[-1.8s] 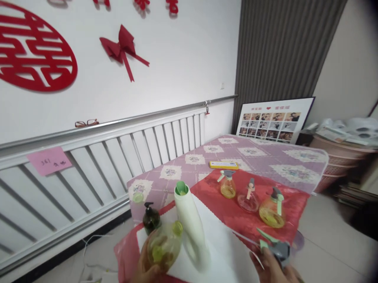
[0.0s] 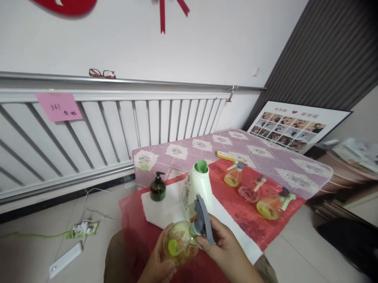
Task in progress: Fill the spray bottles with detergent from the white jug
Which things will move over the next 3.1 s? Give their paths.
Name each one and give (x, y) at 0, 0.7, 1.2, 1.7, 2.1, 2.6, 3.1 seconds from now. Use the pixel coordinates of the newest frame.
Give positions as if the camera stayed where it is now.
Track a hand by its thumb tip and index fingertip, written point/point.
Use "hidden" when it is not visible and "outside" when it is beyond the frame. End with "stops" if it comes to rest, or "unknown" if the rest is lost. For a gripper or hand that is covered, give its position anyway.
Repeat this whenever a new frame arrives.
smooth yellow-green spray bottle: (181, 242) (176, 246) (166, 237) (164, 232) (163, 222) (168, 208) (166, 208)
gray trigger spray head: (202, 221) (188, 213) (185, 213) (175, 210) (177, 199) (175, 188) (164, 187)
left hand: (172, 264)/(176, 225) (173, 243)/(181, 231) (169, 255)/(154, 224) (170, 248)/(154, 222) (170, 230)/(153, 215) (170, 222)/(158, 203) (170, 215)/(156, 198)
right hand: (196, 235)/(193, 225) (190, 228)/(182, 215) (177, 227)/(181, 215) (171, 221)/(171, 212) (164, 232)/(172, 204) (167, 214)/(175, 192) (208, 217)/(213, 209)

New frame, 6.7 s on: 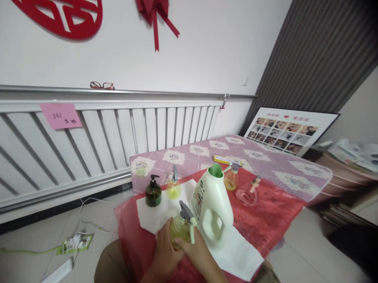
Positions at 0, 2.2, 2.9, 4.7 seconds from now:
gray spray head with pale green trigger: (187, 214) hidden (189, 213) (168, 187)

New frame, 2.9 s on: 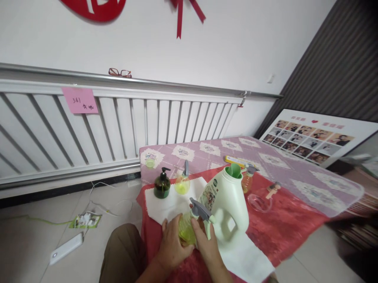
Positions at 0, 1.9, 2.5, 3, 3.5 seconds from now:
gray spray head with pale green trigger: (201, 211) (181, 182) (157, 213) stops
right hand: (194, 217)/(192, 209) (184, 187)/(180, 179) (156, 205)/(159, 200) (222, 220)/(227, 211) (232, 221)/(232, 217)

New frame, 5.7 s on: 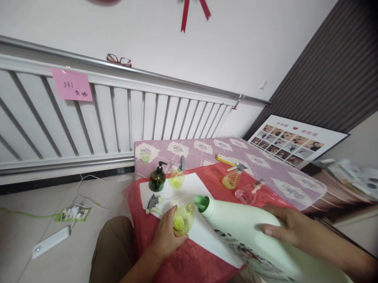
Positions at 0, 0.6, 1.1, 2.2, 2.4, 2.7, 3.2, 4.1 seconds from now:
ribbed yellow spray bottle: (183, 220) (171, 205) (176, 181) (202, 170) (204, 169) (207, 169) (208, 168) (212, 168)
white detergent jug: (260, 238) (231, 212) (222, 216) stops
left hand: (181, 234)/(175, 206) (173, 216)/(162, 195) (180, 191)/(166, 167) (197, 177)/(203, 153) (196, 175)/(206, 153) (196, 174)/(211, 154) (198, 173)/(212, 154) (201, 170)/(219, 152)
right hand: (261, 222)/(260, 218) (242, 213)/(240, 208) (223, 228)/(221, 225) (223, 230)/(220, 229) (221, 231)/(219, 228) (221, 230)/(219, 227) (222, 230)/(220, 228) (222, 231)/(221, 229)

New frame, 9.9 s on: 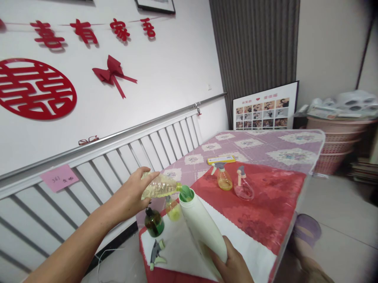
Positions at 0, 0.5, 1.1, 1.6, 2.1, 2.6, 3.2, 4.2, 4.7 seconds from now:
ribbed yellow spray bottle: (160, 187) (161, 186) (166, 180) (171, 182) (126, 215) (117, 264) (127, 281) (168, 255) (167, 254)
gray spray head with pale green trigger: (157, 252) (157, 252) (157, 252) (157, 252) (157, 252) (157, 252) (157, 250) (163, 223) (167, 207)
white detergent jug: (203, 231) (203, 231) (202, 232) (200, 232) (192, 231) (158, 228) stops
left hand: (145, 196)/(159, 172) (145, 195)/(161, 171) (148, 186)/(168, 169) (153, 186)/(176, 172) (127, 224)/(119, 210) (115, 269)/(115, 261) outside/(122, 279) (168, 272)/(156, 251) (169, 273)/(156, 251)
right hand: (212, 247)/(211, 242) (211, 247)/(210, 242) (211, 247)/(210, 242) (210, 245)/(211, 241) (212, 247)/(215, 240) (174, 275)/(171, 269) (154, 243)/(155, 241) unknown

